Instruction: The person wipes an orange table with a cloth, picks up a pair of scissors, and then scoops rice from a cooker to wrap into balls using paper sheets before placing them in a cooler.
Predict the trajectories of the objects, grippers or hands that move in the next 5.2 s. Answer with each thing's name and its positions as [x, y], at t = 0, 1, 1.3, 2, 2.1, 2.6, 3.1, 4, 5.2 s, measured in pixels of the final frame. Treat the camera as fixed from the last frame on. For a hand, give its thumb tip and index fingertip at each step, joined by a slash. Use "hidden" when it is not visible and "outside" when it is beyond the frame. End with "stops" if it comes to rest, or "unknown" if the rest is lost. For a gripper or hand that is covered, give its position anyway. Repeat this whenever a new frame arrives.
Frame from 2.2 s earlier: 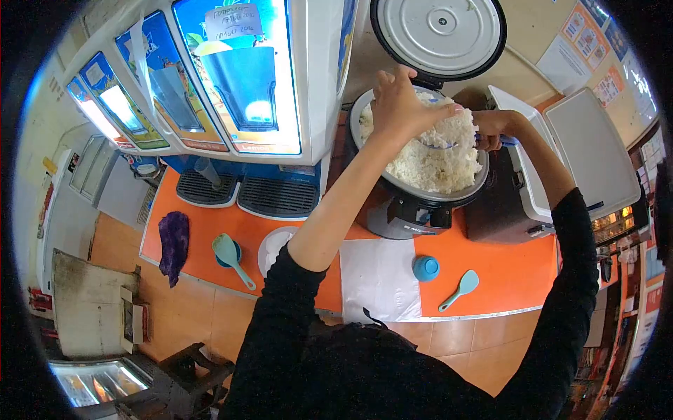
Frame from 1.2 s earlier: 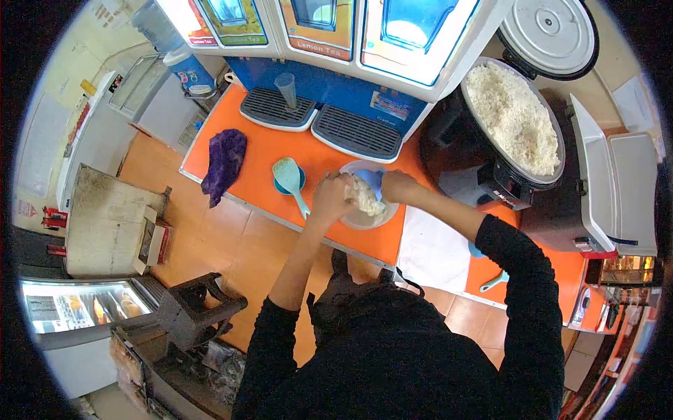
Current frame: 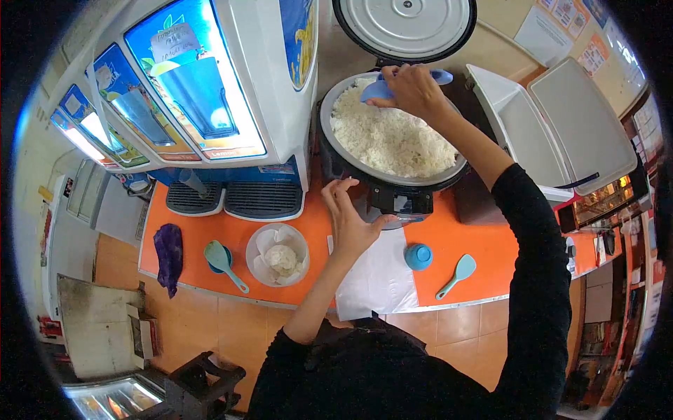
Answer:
blue rice scoop: [387, 89] [384, 104] [373, 112] [402, 126] [389, 105] [388, 135] stops
left hand: [397, 215]/[354, 181] [344, 252]/[335, 262] [334, 289]/[327, 291] [284, 357]/[278, 357] [294, 366]/[290, 366] [231, 333]/[223, 339] unknown
right hand: [372, 100]/[401, 78] [374, 117]/[398, 85] [363, 122]/[392, 100] [392, 120]/[420, 121] [394, 124]/[409, 110] outside unknown

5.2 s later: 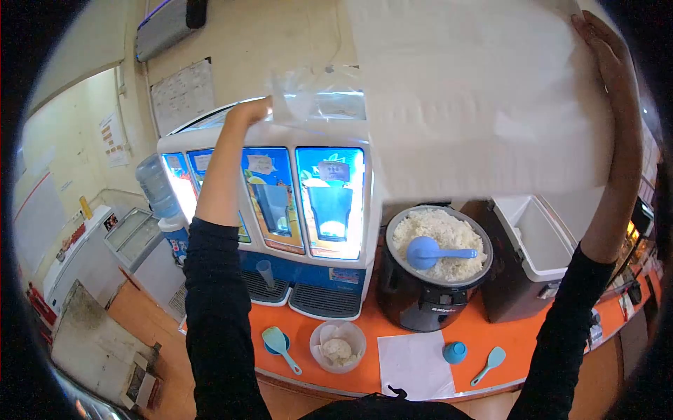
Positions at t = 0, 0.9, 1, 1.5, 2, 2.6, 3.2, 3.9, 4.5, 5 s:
blue rice scoop: [433, 253] [433, 253] [433, 253] [433, 253] [433, 253] [437, 220] [434, 265] [446, 360] [412, 365] [411, 360]
stack of white paper sheets: [484, 100] [420, 363] [415, 362] [409, 376] [410, 371] [415, 368] [414, 365] stops
small teal cup: [454, 352] [454, 352] [454, 352] [451, 356] [484, 353] stops
left hand: [290, 83]/[292, 97] [365, 358]/[386, 364] [363, 356]/[385, 359] [396, 377]/[388, 355] [395, 371]/[387, 359] [397, 371]/[389, 362] [393, 370]/[380, 361] [404, 385]/[398, 346] stops
right hand: [567, 22]/[574, 14] [469, 349]/[466, 355] [460, 367]/[456, 373] [452, 358]/[466, 343] [489, 311]/[498, 302] [450, 218]/[451, 211] [448, 263]/[456, 261] [450, 362]/[448, 368] [412, 368]/[422, 351] [411, 360]/[419, 350]

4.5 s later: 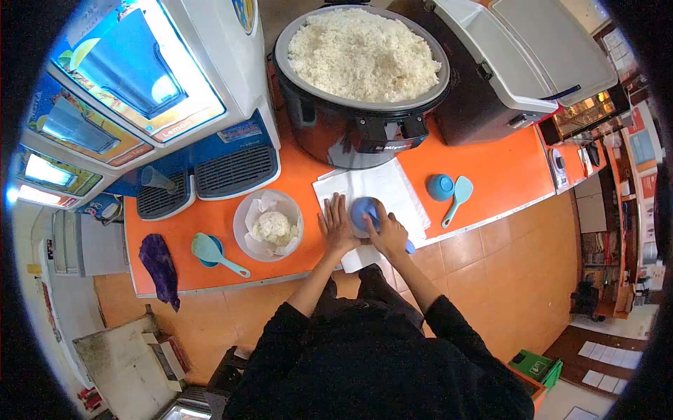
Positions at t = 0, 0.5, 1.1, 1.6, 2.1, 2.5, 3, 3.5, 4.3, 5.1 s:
blue rice scoop: [368, 216] [365, 210] [431, 177] [433, 172] stops
rice ball with white paper wrapper: hidden hidden [369, 211] [370, 213] [365, 211] [373, 227] [371, 213] [379, 215] [371, 219] [374, 216]
left hand: [370, 242]/[339, 196] [373, 247]/[338, 198] [376, 253]/[368, 251] [367, 249]/[367, 239] [331, 217]/[334, 225] [342, 254]/[346, 260] [340, 219]/[345, 211] [375, 222]/[381, 213] [352, 229]/[353, 215] [376, 228]/[356, 218]
right hand: [369, 225]/[376, 200] [365, 215]/[372, 197] [428, 191]/[444, 177] [408, 235]/[401, 228] [398, 196]/[400, 195] [384, 247]/[373, 225] [382, 242]/[372, 220] [386, 242]/[376, 229] [391, 216]/[387, 202] [391, 231]/[393, 208]

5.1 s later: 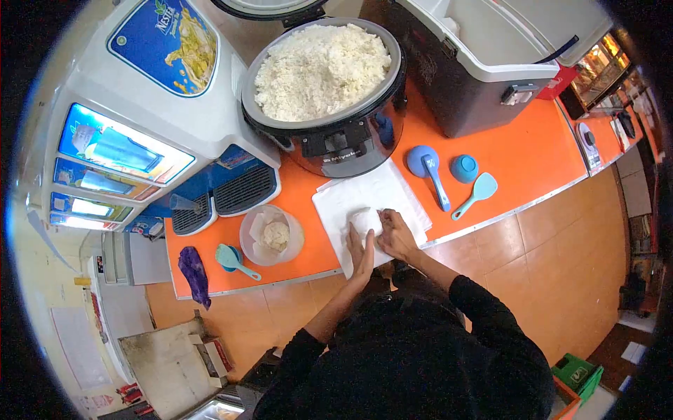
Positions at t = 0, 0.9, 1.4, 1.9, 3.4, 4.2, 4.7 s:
blue rice scoop: [428, 169] [428, 169] [426, 164] [344, 39] [325, 59] [306, 99] [299, 46]
rice ball with white paper wrapper: [365, 222] [477, 207] [508, 184] stops
left hand: [368, 233]/[350, 224] [459, 193]/[448, 185] [376, 233]/[364, 212] [339, 164]/[287, 150] [332, 149]/[271, 138] [327, 146]/[267, 138] [322, 126]/[302, 115]
right hand: [382, 235]/[382, 212] [481, 200]/[480, 200] [431, 182]/[445, 167] [373, 29]/[359, 15] [335, 50]/[337, 47] [318, 94]/[313, 82] [309, 47]/[318, 41]

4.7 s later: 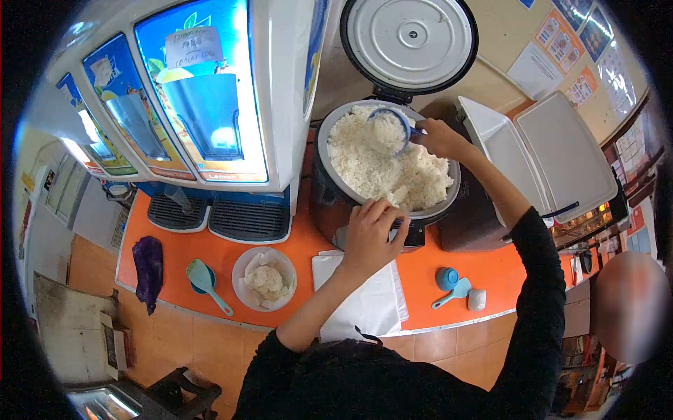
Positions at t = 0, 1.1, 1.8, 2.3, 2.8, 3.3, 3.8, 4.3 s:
blue rice scoop: [395, 130] [422, 155] [370, 287] [350, 296] [358, 291] [415, 278] stops
rice ball with white paper wrapper: [386, 131] [407, 146] [363, 286] [359, 287] [355, 289] stops
left hand: [406, 225]/[394, 206] [278, 276]/[272, 276] [350, 324]/[334, 279] [354, 321]/[330, 276] [352, 322]/[328, 278] [349, 326]/[343, 322] [333, 310]/[331, 306] [310, 301]/[311, 312]
right hand: [412, 142]/[415, 139] [431, 166]/[434, 177] [379, 299]/[379, 296] [350, 304]/[358, 282] [361, 293]/[370, 280] [401, 292]/[411, 280] [391, 295]/[391, 295] [393, 290]/[400, 280]

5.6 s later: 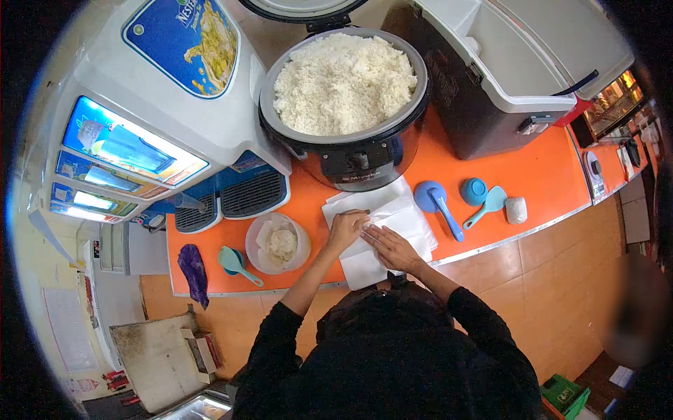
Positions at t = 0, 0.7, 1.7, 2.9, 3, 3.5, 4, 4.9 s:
blue rice scoop: [435, 203] [435, 203] [435, 203] [435, 203] [435, 203] [468, 157] [385, 56] [409, 69]
rice ball with white paper wrapper: [372, 225] [372, 234] [370, 231] [494, 229] [502, 224] stops
left hand: [366, 219]/[367, 216] [357, 249]/[357, 243] [358, 245]/[355, 233] [477, 222]/[462, 210] [469, 227]/[457, 211] [362, 229]/[357, 218] [349, 156]/[315, 142] [357, 164]/[318, 173]
right hand: [378, 252]/[364, 234] [393, 245]/[388, 235] [389, 241]/[387, 229] [493, 222]/[500, 224] [498, 220]/[512, 221] [470, 187]/[483, 176] [409, 40]/[405, 31] [426, 63]/[398, 45]

